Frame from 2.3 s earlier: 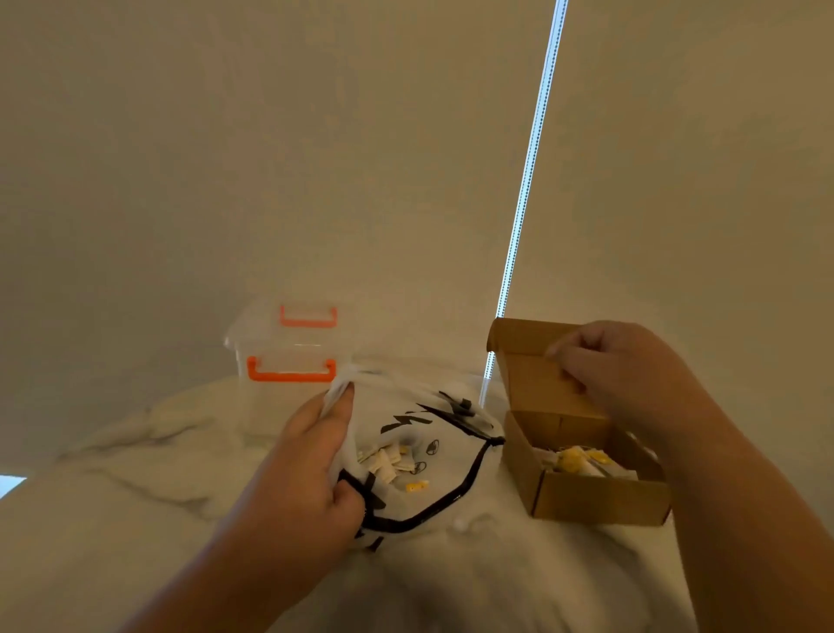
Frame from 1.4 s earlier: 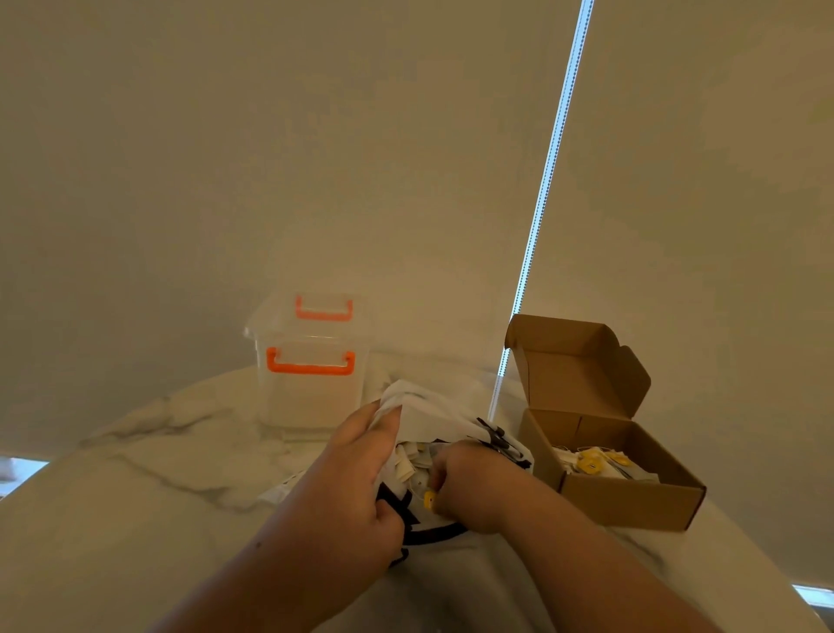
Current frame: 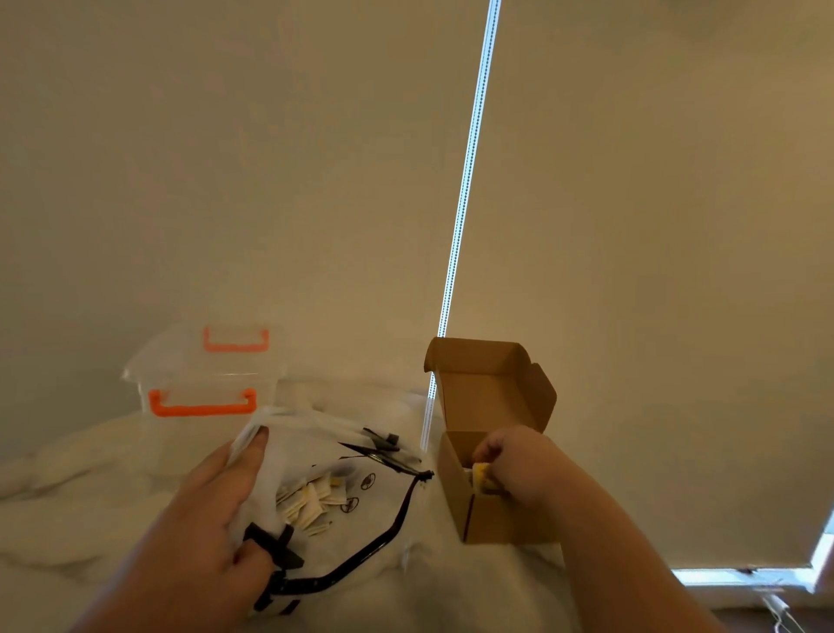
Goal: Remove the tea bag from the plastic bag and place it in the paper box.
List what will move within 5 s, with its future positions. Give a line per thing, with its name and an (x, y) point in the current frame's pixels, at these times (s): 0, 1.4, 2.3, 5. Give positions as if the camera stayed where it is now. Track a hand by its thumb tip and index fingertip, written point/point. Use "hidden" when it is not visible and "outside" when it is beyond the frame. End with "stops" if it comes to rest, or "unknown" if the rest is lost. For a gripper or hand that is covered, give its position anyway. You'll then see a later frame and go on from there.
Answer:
translucent plastic bag with black trim: (332, 502) (320, 492) (316, 493) (331, 493)
tea bag with yellow tag: hidden hidden (303, 487) (525, 473)
left hand: (269, 538)/(266, 415) (270, 540)/(292, 418) (262, 525)/(275, 407) (281, 536)/(304, 419)
right hand: (495, 471)/(471, 461) (331, 480)/(335, 471) (294, 494)/(296, 477) (344, 503)/(354, 478)

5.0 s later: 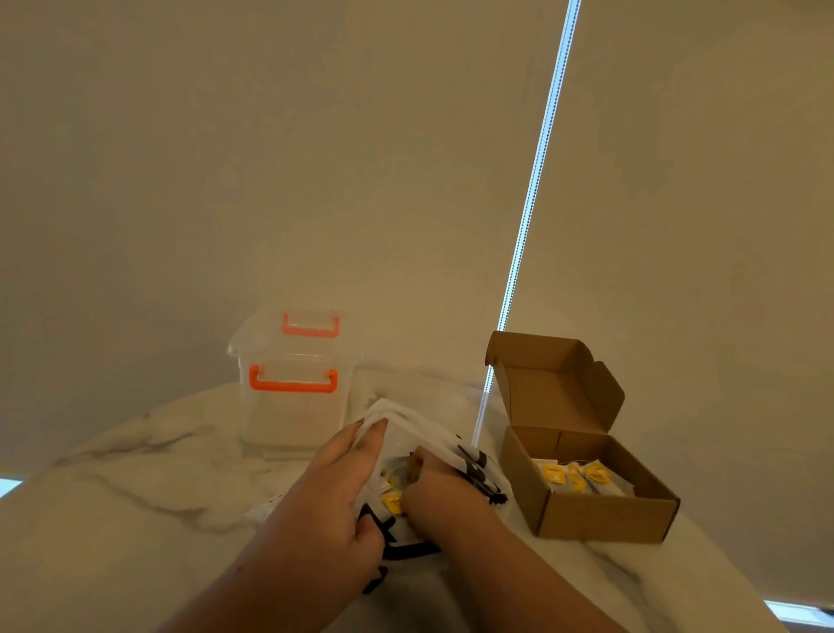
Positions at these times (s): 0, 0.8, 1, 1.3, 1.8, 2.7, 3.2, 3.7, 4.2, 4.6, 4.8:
translucent plastic bag with black trim: (417, 472) (395, 469) (413, 477) (416, 477) (417, 479) (404, 480) (396, 474) (412, 487) (409, 484) (376, 469) (371, 475)
tea bag with yellow tag: (395, 497) (435, 479) (577, 403) (604, 466) (615, 481) stops
tea bag with yellow tag: hidden (392, 502) (392, 502) (392, 502) (392, 502) (389, 520) (404, 506) (578, 432) (572, 459) stops
left hand: (370, 507)/(393, 401) (353, 494)/(355, 380) (357, 502)/(365, 389) (358, 510)/(367, 394) (354, 504)/(367, 392) (376, 493)/(372, 398) (354, 496)/(353, 394) (361, 515)/(362, 415) (352, 494)/(363, 388) (325, 494)/(370, 397) (321, 491)/(369, 400)
right hand: (415, 486)/(422, 463) (438, 467)/(414, 459) (583, 393)/(565, 375) (619, 475)/(604, 457) (557, 388)/(553, 406) (391, 505)/(395, 478) (419, 508)/(398, 482) (582, 431)/(581, 406) (574, 401)/(565, 398) (381, 472)/(366, 474) (381, 470)/(361, 461)

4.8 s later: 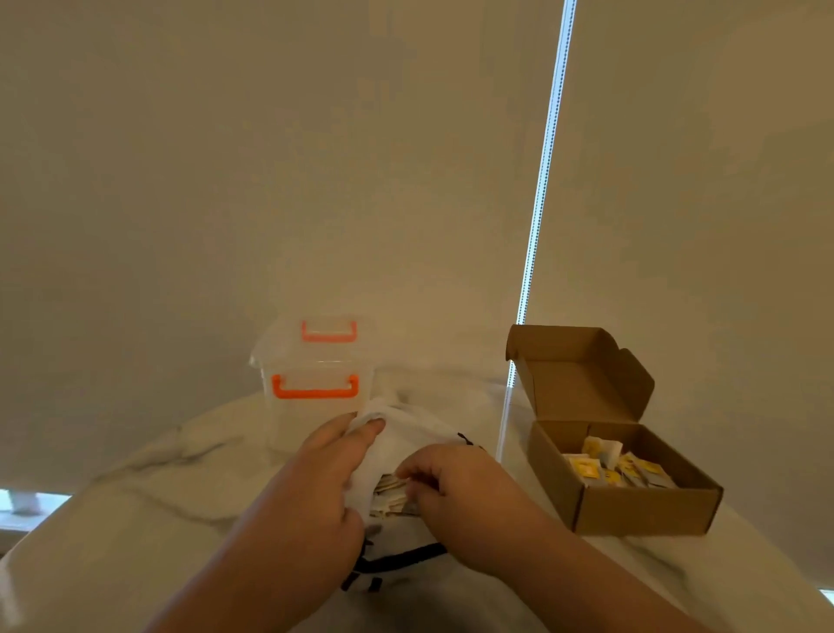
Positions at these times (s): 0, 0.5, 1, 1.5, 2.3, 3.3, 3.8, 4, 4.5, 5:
translucent plastic bag with black trim: (397, 476) (396, 467) (388, 469) (391, 472) (416, 489) (403, 496) (352, 477) (353, 478) (351, 476) (360, 459)
tea bag with yellow tag: hidden hidden (372, 500) (368, 521) (572, 401) (586, 461) stops
left hand: (350, 495)/(390, 402) (338, 477)/(378, 444) (337, 462)/(360, 415) (330, 464)/(354, 404) (357, 479)/(369, 409) (378, 459)/(388, 424) (333, 497)/(350, 465) (321, 504)/(338, 489) (335, 492)/(342, 462) (382, 456)/(392, 474)
right hand: (407, 472)/(387, 463) (372, 501)/(364, 496) (388, 491)/(387, 502) (383, 536)/(382, 523) (576, 398)/(576, 390) (411, 516)/(403, 482) (421, 495)/(385, 473) (428, 499)/(386, 476) (440, 500)/(405, 481) (383, 490)/(380, 460)

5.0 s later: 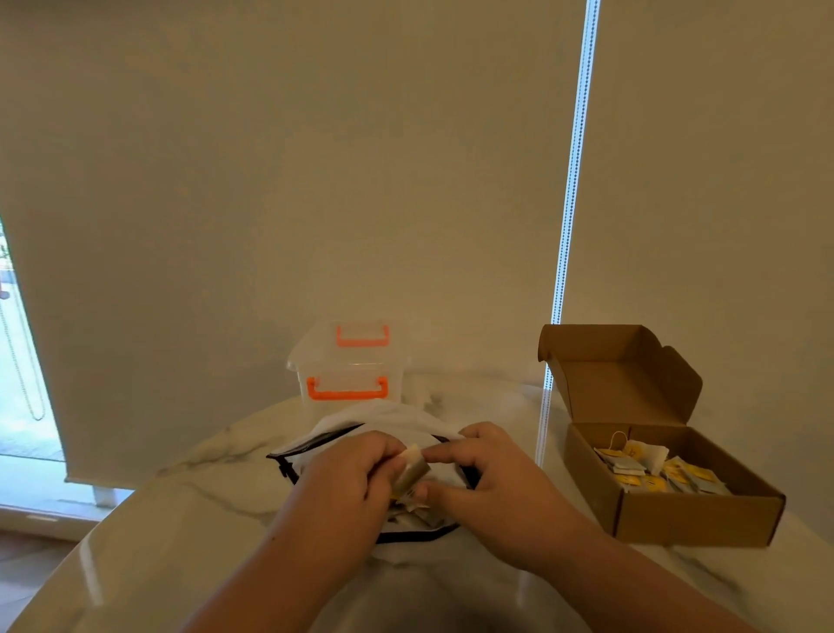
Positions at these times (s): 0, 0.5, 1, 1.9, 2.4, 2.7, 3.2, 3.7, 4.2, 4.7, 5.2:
translucent plastic bag with black trim: (384, 457) (393, 471) (393, 471) (393, 471) (390, 465) (387, 463) (404, 449) (407, 442) (411, 440) stops
tea bag with yellow tag: (409, 470) (416, 464) (551, 320) (625, 458) stops
tea bag with yellow tag: hidden (429, 497) (541, 445) (661, 477) hidden hidden hidden hidden hidden hidden hidden
tea bag with yellow tag: hidden hidden hidden hidden hidden hidden hidden hidden (439, 471) (440, 471) (597, 331)
left hand: (407, 454)/(417, 472) (392, 448)/(411, 443) (402, 465)/(411, 433) (402, 465)/(414, 425) (400, 462)/(420, 419) (403, 482)/(405, 463) (421, 482)/(428, 470) (455, 463)/(452, 457) (425, 442)/(438, 432) (400, 475)/(424, 453) (402, 479)/(424, 457)
right hand: (407, 487)/(404, 457) (420, 474)/(436, 491) (551, 321)/(545, 334) (602, 412)/(617, 425) (429, 486)/(420, 477) (476, 483)/(446, 467) (473, 483)/(448, 469) (474, 463)/(450, 438) (446, 472)/(447, 459) (462, 466)/(461, 459) (609, 336)/(610, 345)

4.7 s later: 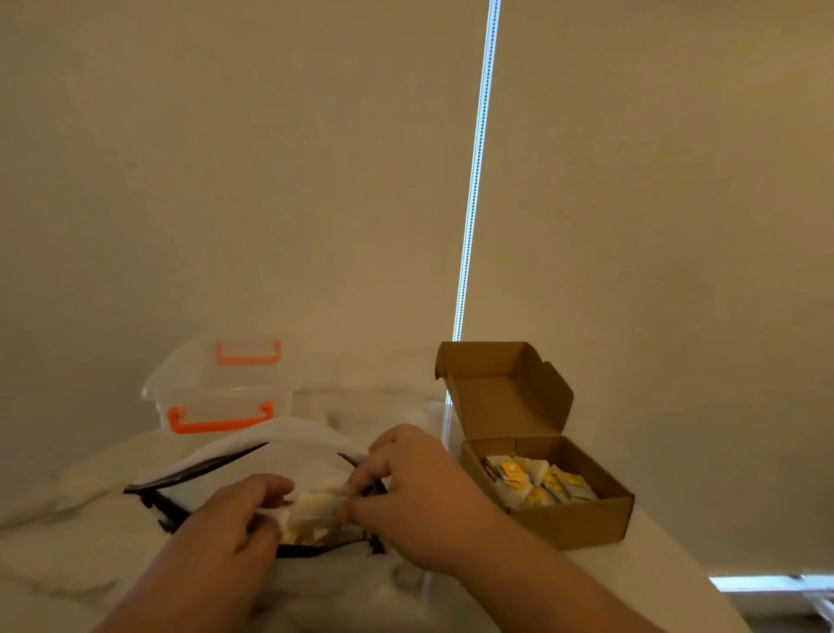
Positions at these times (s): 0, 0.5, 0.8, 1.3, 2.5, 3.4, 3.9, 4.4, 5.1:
translucent plastic bag with black trim: (267, 486) (267, 486) (267, 486) (267, 486) (273, 506) (256, 502) (278, 495) (295, 516) (293, 512)
tea bag with yellow tag: (319, 512) (480, 354) (540, 360) (523, 475) stops
tea bag with yellow tag: hidden hidden hidden hidden (313, 540) (421, 427) (543, 455) (534, 471) (534, 471)
left hand: (275, 520)/(303, 492) (277, 523)/(303, 497) (278, 531)/(304, 500) (279, 524)/(305, 491) (274, 532)/(287, 519) (311, 533)/(316, 479) (317, 524)/(308, 531) (351, 579)/(350, 573) (295, 571)/(306, 545)
right hand: (342, 505)/(343, 496) (491, 360)/(491, 369) (551, 362)/(556, 378) (532, 458)/(535, 466) (319, 534)/(331, 516) (416, 430)/(424, 430) (536, 449)/(551, 453) (539, 410)/(524, 414) (390, 521)/(372, 482)

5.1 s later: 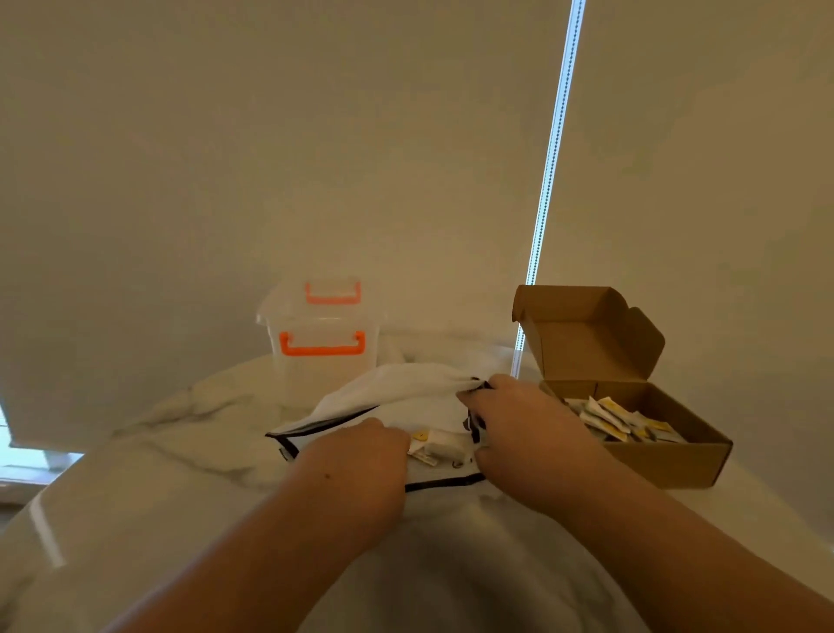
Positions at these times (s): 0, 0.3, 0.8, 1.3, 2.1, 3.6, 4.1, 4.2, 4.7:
translucent plastic bag with black trim: (391, 424) (405, 420) (424, 427) (421, 411) (432, 438) (388, 417) (384, 423) (381, 421) (407, 415)
tea bag with yellow tag: hidden hidden hidden (491, 415) (632, 312) (643, 414) stops
tea bag with yellow tag: hidden hidden hidden hidden (437, 433) (437, 433) (437, 433) (437, 433) (474, 427)
left hand: (395, 472)/(401, 454) (437, 451)/(447, 430) (441, 441)/(436, 438) (477, 411)/(484, 424) (462, 447)/(465, 393) (419, 419)/(432, 409) (413, 439)/(404, 428) (403, 432)/(393, 425) (457, 427)/(463, 443)
right hand: (477, 440)/(458, 405) (503, 450)/(466, 405) (509, 442)/(469, 395) (495, 417)/(469, 385) (649, 323)/(623, 318) (484, 423)/(445, 391) (474, 429)/(438, 398) (472, 434)/(439, 405) (489, 409)/(459, 389)

